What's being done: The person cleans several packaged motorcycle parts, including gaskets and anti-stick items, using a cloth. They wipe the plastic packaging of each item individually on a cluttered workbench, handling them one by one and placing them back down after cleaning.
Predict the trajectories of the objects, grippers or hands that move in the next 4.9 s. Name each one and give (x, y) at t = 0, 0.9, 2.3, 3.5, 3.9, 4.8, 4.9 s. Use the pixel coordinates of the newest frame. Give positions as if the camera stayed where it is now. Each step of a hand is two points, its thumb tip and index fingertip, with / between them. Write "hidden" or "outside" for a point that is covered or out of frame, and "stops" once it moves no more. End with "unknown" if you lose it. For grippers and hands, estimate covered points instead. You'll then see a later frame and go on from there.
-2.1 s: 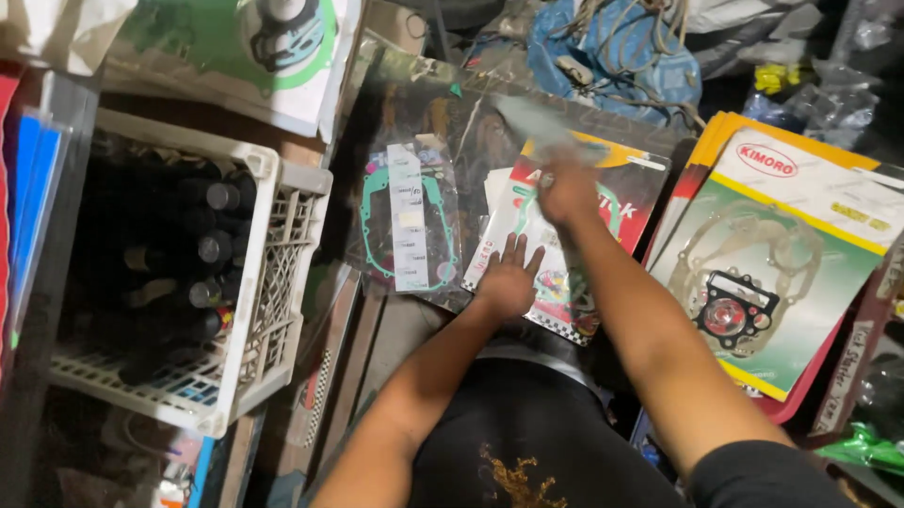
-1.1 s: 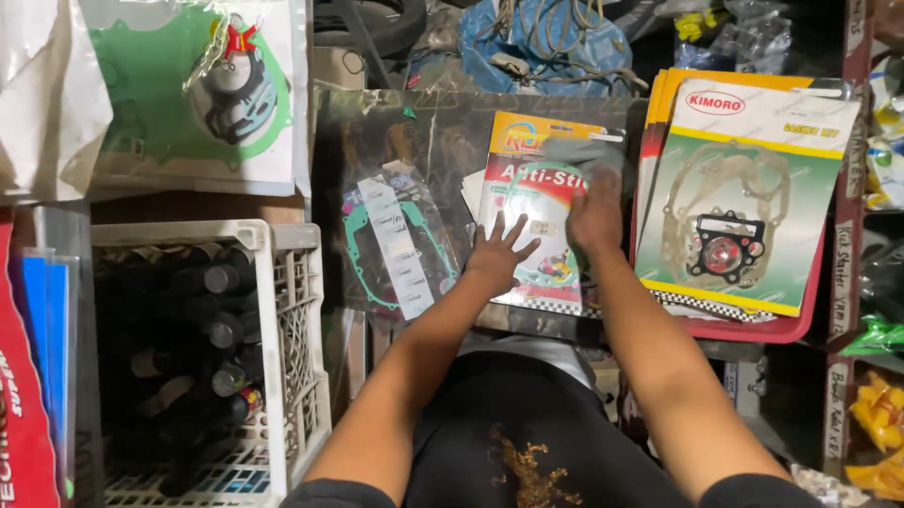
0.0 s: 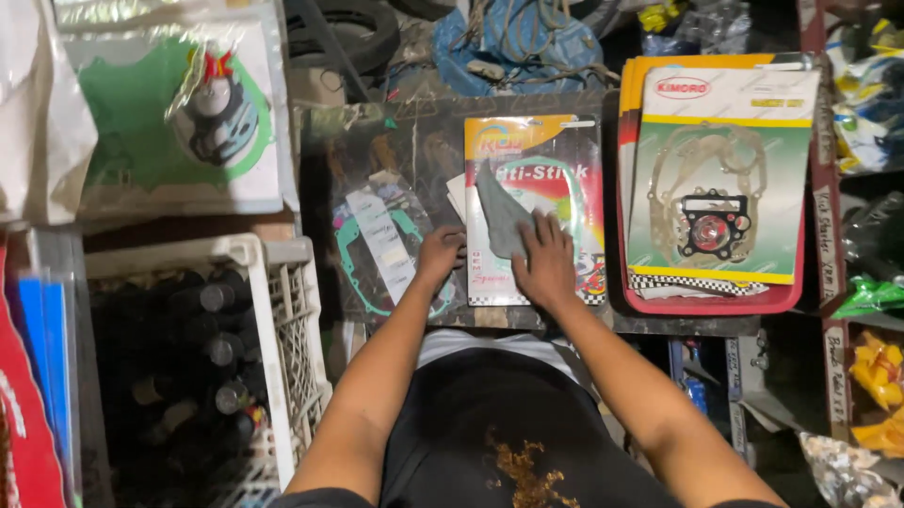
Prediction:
grey-green cloth: (506, 214) (505, 234) hidden (593, 214) (563, 215) (542, 218) (522, 207)
large Anti-Stick pack with green gasket: (534, 209) (546, 205) (501, 167) (711, 181) (722, 170) stops
small Anti-Stick pack with black gasket: hidden hidden hidden (557, 224) (525, 221) (532, 241) (530, 238)
left hand: (462, 238)/(464, 230) (483, 276)/(484, 270) (439, 235)/(433, 209) (648, 227)/(630, 195) (500, 243)/(480, 228) (493, 260)/(487, 226) (493, 264)/(505, 234)
right hand: (515, 257)/(519, 224) (510, 282)/(493, 264) (607, 237)/(585, 228) (753, 240)/(755, 228) (558, 256)/(569, 219) (543, 256)/(540, 223) (520, 267)/(514, 236)

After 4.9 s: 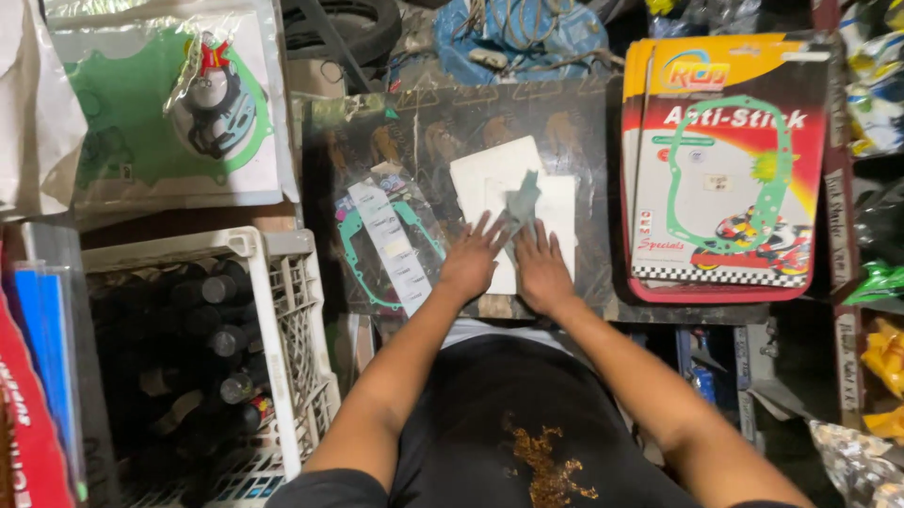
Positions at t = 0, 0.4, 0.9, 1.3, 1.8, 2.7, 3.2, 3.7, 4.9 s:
grey-green cloth: (523, 206) (529, 178) (536, 172) (535, 196) (564, 191) (525, 193) (512, 211) (554, 184) (555, 198)
small Anti-Stick pack with black gasket: (531, 237) (527, 233) (530, 227) (521, 226) (521, 233) (558, 182) (537, 193) (523, 200) (523, 197)
left hand: (495, 263)/(506, 233) (501, 260)/(513, 239) (499, 282)/(503, 257) (488, 272)/(508, 244) (500, 280)/(481, 226) (503, 264)/(499, 221) (494, 269)/(502, 225) (487, 267)/(502, 227) (480, 264)/(499, 229)
right hand: (522, 266)/(515, 235) (505, 229)/(506, 199) (484, 202)/(513, 180) (507, 222)/(522, 200) (524, 237)/(538, 199) (532, 234)/(533, 207) (513, 268)/(517, 231) (537, 236)/(555, 204) (547, 226)/(553, 204)

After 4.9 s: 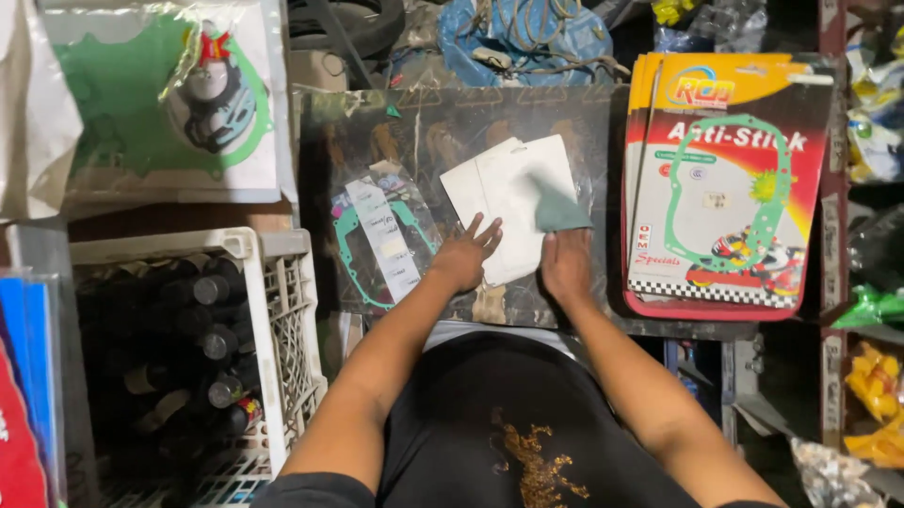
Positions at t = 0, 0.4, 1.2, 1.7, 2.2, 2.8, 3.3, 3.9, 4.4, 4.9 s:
grey-green cloth: (558, 209) (542, 185) (582, 137) (572, 173) (538, 212) (520, 242) (528, 245) (512, 247) (528, 208) (506, 201)
small Anti-Stick pack with black gasket: (525, 206) (533, 205) (535, 208) (532, 204) (540, 210) (534, 232) (538, 238) (530, 237) (531, 230) (531, 224)
left hand: (478, 270)/(499, 235) (484, 267)/(503, 238) (486, 268)/(504, 236) (483, 262)/(501, 234) (515, 199)/(525, 206) (492, 235)/(491, 203) (514, 228)/(512, 196) (476, 225)/(460, 205) (481, 233)/(476, 209) (489, 271)/(497, 238)
right hand: (548, 236)/(555, 214) (522, 249)/(525, 214) (527, 187)/(548, 155) (582, 215)/(580, 190) (526, 244)/(533, 222) (520, 271)/(513, 257) (518, 275)/(510, 262) (520, 269)/(514, 257) (543, 233)/(547, 209) (509, 243)/(509, 209)

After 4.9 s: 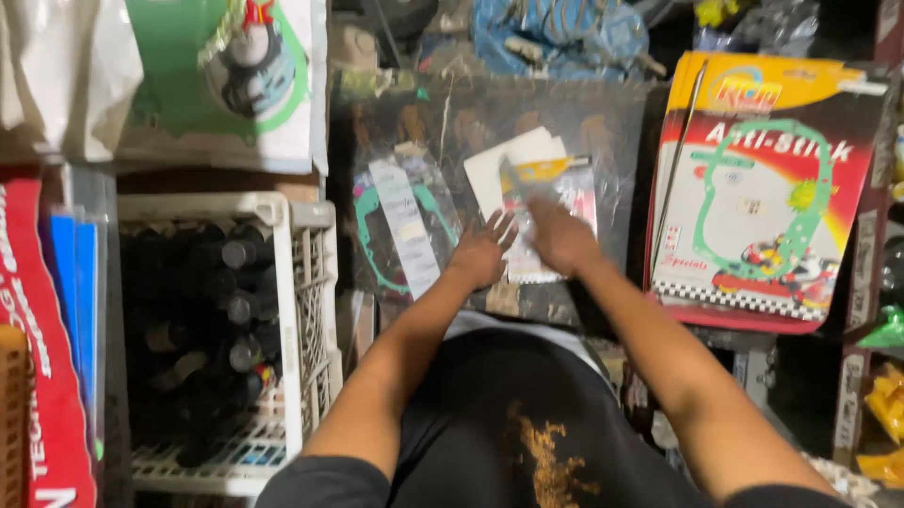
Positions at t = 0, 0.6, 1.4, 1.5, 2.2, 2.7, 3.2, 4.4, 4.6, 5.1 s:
grey-green cloth: (525, 195) (556, 191) (554, 227) (519, 237) (540, 237) (611, 219) stops
small Anti-Stick pack with black gasket: (551, 219) (554, 219) (554, 216) (552, 214) (547, 214) (545, 216) (557, 202) (764, 230) stops
stack of small white-backed gasket packs: (494, 164) (494, 164) (494, 164) (494, 164) (494, 164) (494, 164) (494, 164) (592, 210) (563, 210) (524, 200)
left hand: (505, 264)/(515, 230) (514, 272)/(517, 231) (517, 278)/(515, 225) (513, 270)/(509, 226) (509, 272)/(511, 225) (506, 263)/(496, 221) (526, 232)/(512, 205) (595, 243)/(602, 221) (534, 248)/(521, 223) (499, 222)/(482, 215)
right hand: (527, 236)/(529, 202) (531, 204)/(539, 179) (533, 267)/(543, 232) (514, 299)/(516, 260) (513, 301)/(528, 251) (587, 245)/(604, 228) (596, 257)/(613, 229) (668, 277)/(670, 248) (595, 254)/(618, 215) (561, 221)/(579, 210)

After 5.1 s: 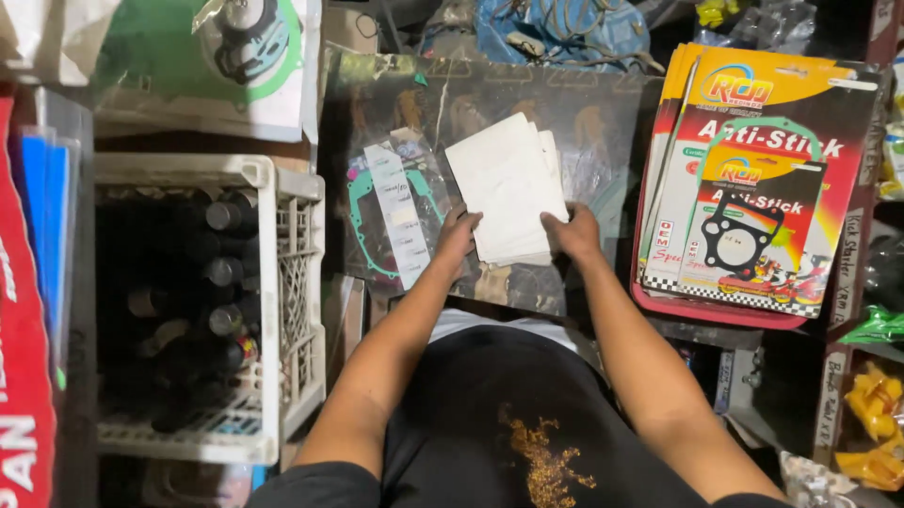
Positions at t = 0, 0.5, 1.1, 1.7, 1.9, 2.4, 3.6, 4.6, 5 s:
grey-green cloth: (605, 209) (605, 209) (605, 209) (605, 209) (605, 209) hidden (566, 259) (517, 188) (538, 186)
stack of small white-backed gasket packs: (507, 189) (515, 185) (511, 189) (500, 196) (504, 194) (520, 177) (514, 187) (520, 175) (513, 180)
left hand: (483, 210)/(467, 204) (483, 203)/(468, 197) (495, 203)/(480, 208) (489, 205)/(464, 211) (496, 205)/(466, 210) (509, 191)/(477, 196) (491, 202)/(480, 183) (502, 248)/(509, 216) (492, 251)/(504, 215)
right hand: (545, 214)/(564, 205) (537, 217)/(557, 215) (543, 220)/(560, 211) (527, 225)/(546, 217) (525, 225)/(546, 214) (535, 225)/(559, 208) (562, 261)/(563, 249) (501, 227)/(516, 199) (522, 226)/(533, 191)

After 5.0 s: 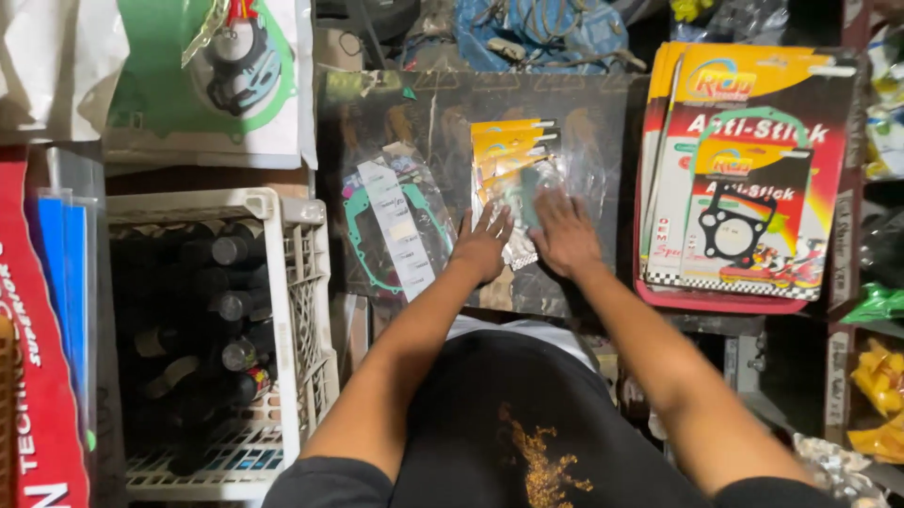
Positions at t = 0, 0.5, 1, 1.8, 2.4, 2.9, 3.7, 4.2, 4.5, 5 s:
grey-green cloth: (540, 189) (525, 188) (490, 194) (534, 219) (538, 223) (586, 199) (602, 219) (584, 189) (595, 189) (565, 180)
stack of small white-backed gasket packs: (517, 186) (519, 182) (520, 179) (521, 185) (517, 188) (520, 195) (527, 206) (529, 196) (523, 203) (523, 202)
left hand: (501, 259)/(509, 221) (521, 272)/(517, 224) (524, 272)/(510, 242) (513, 261)/(513, 246) (505, 261)/(512, 241) (516, 241)/(514, 224) (514, 225)/(519, 222) (509, 252)/(516, 228) (503, 272)/(518, 239) (501, 275)/(518, 241)
right hand: (529, 232)/(537, 196) (523, 215)/(527, 197) (504, 222)/(501, 203) (533, 255)/(540, 224) (538, 256)/(543, 236) (566, 221)/(573, 219) (599, 224)/(604, 210) (546, 250)/(539, 223) (545, 240)/(551, 209) (536, 244)/(533, 208)

